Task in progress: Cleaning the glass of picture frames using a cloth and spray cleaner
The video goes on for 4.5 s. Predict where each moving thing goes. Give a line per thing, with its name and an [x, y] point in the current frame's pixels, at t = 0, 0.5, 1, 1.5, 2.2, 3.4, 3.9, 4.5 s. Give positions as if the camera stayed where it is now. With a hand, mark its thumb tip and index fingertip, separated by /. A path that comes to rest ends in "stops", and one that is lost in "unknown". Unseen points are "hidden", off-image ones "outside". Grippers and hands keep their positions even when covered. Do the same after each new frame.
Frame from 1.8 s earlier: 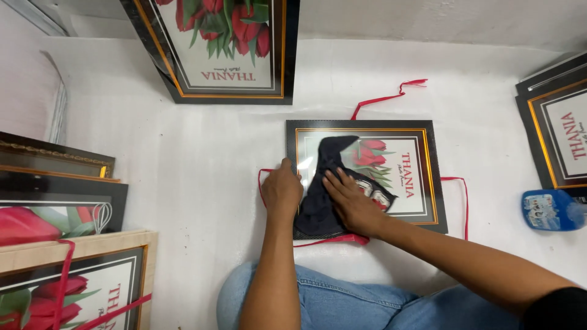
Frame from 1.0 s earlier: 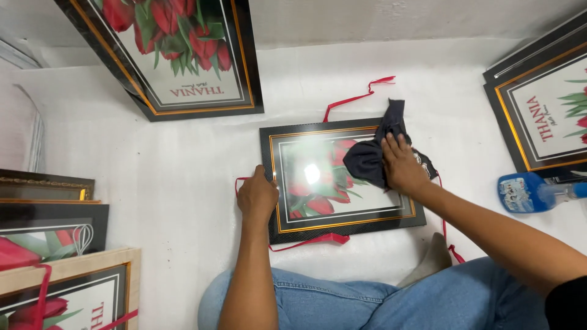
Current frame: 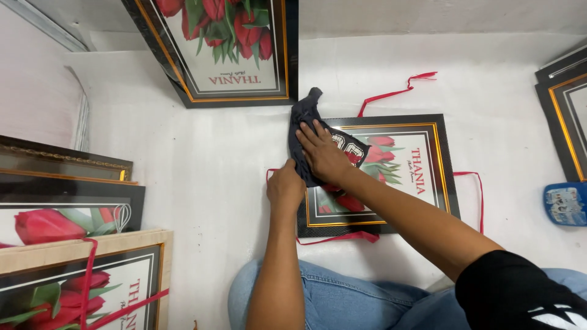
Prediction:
dark cloth with red and white print: [319, 142] [331, 201] [393, 193] [345, 178] [431, 182] [414, 190] [422, 199] [322, 200]
left hand: [292, 180]/[293, 167] [309, 179]/[293, 171] [298, 175]/[294, 170] [303, 173]/[293, 169] [301, 176]/[293, 169] [298, 174]/[292, 166] [304, 187]/[287, 167] [296, 185]/[288, 166]
right hand: [304, 152]/[297, 131] [344, 217]/[331, 199] [393, 214]/[376, 190] [342, 192]/[331, 171] [439, 205]/[432, 175] [435, 200]/[411, 192] [421, 207]/[426, 187] [331, 225]/[316, 214]

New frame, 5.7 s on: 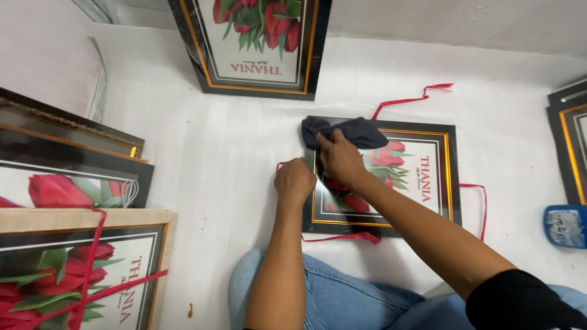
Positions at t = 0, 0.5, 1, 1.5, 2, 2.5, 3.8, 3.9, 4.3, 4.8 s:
dark cloth with red and white print: [339, 135] [440, 199] [401, 174] [402, 174] [345, 198] [455, 173] [336, 127] [334, 128] [436, 153] [403, 243]
right hand: [324, 152]/[317, 136] [431, 211]/[425, 192] [386, 182]/[385, 163] [392, 185]/[384, 170] [342, 222]/[327, 201] [453, 197]/[442, 172] [320, 149]/[313, 127] [317, 149]/[308, 124] [426, 170]/[423, 145] [403, 233]/[385, 221]

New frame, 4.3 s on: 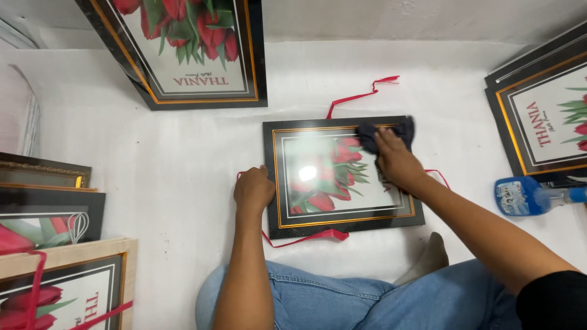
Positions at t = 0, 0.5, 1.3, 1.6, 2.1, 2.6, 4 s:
dark cloth with red and white print: [387, 139] [367, 229] [481, 163] [481, 163] [481, 163] [481, 163] [451, 162]
blue spray cleaner bottle: [531, 196] [531, 196] [531, 196] [533, 192] [438, 199] [453, 199] [538, 209]
left hand: [264, 180]/[264, 174] [265, 182]/[264, 171] [283, 182]/[266, 171] [281, 182]/[265, 170] stops
right hand: [383, 156]/[376, 133] [367, 219]/[350, 211] [539, 217]/[560, 248] [574, 184]/[578, 179] [417, 188]/[423, 188] [442, 180]/[450, 185] [451, 184]/[450, 162]

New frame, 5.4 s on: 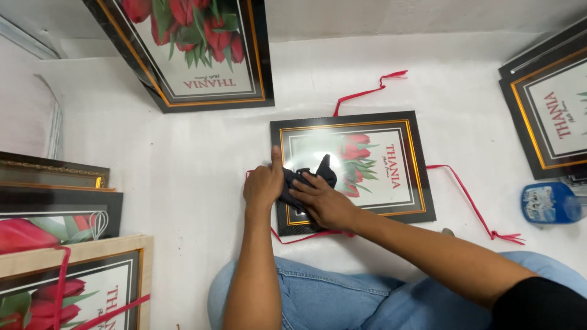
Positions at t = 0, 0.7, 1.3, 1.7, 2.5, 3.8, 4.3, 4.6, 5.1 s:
dark cloth with red and white print: [307, 185] [363, 189] [357, 134] [306, 177] [401, 204] [310, 153] [380, 149] [412, 137] [361, 199]
left hand: [277, 146]/[272, 174] [284, 182]/[271, 167] [281, 169]/[272, 171] [282, 151]/[271, 176] [286, 181]/[271, 168] [281, 175]/[271, 174] [279, 177]/[271, 173] stops
right hand: [308, 206]/[292, 192] [377, 213]/[356, 190] [344, 142]/[346, 120] [304, 195]/[285, 179] [413, 223]/[390, 202] [299, 169]/[291, 153] [385, 165]/[370, 149] [409, 152]/[401, 136] [360, 223]/[342, 207]

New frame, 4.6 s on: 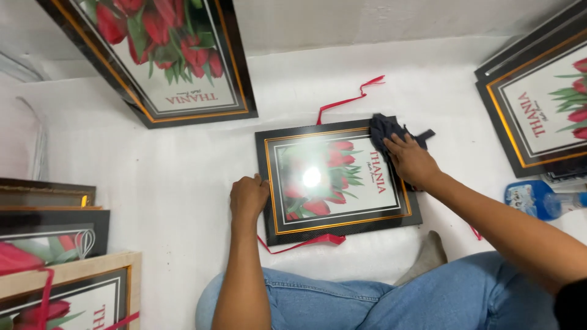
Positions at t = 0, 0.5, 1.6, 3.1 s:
dark cloth with red and white print: [394, 140] [347, 202] [404, 187] [416, 161]
right hand: [392, 155]/[384, 140] [348, 226]/[329, 211] [409, 184]/[401, 178] [438, 176]/[422, 160]

